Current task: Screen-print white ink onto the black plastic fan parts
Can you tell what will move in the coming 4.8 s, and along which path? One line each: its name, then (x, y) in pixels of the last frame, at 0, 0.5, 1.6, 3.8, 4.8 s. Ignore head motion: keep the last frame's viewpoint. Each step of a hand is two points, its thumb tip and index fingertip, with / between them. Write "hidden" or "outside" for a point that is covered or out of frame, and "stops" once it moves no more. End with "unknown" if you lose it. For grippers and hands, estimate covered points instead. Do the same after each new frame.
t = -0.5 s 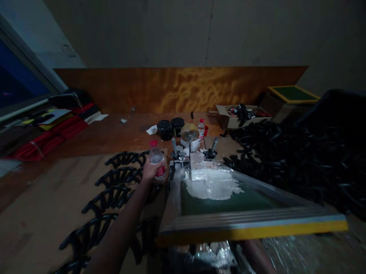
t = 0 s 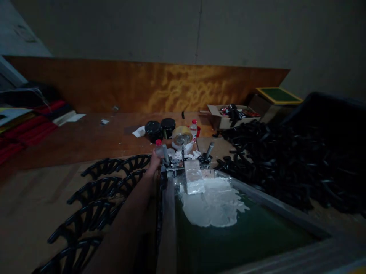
aluminium screen-printing frame: (229, 221) (229, 221) (229, 221) (229, 221) (240, 225)
clear bottle with red cap: (151, 160) (159, 152) stops
curved black plastic part: hidden hidden hidden (250, 187) (201, 239)

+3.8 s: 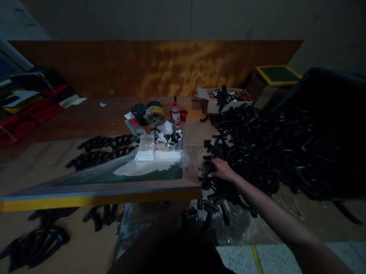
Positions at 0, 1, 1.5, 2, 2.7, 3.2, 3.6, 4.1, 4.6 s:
aluminium screen-printing frame: (137, 177) (136, 174) (154, 199) (158, 196) (145, 203) (135, 173) (135, 173) (135, 173) (146, 203)
small ink squeegee: (146, 148) (146, 148) (146, 148) (146, 206) (147, 144) stops
curved black plastic part: (210, 164) (152, 195) hidden hidden hidden (146, 198) (125, 207) (95, 220) (59, 236)
curved black plastic part: hidden hidden hidden hidden hidden hidden (209, 205) (166, 196) hidden
left hand: (191, 192)/(194, 187) (80, 169)/(103, 163) (126, 208)/(131, 194) (131, 206)/(135, 195) (108, 197)/(122, 192) (133, 194)/(147, 196) unknown
right hand: (210, 176)/(210, 164) (159, 199)/(153, 195) (164, 168)/(166, 153) (160, 206)/(156, 207) (167, 151)/(169, 144) (159, 197)/(160, 195) (202, 210)/(206, 206) (171, 198)/(167, 194) (185, 177)/(185, 179)

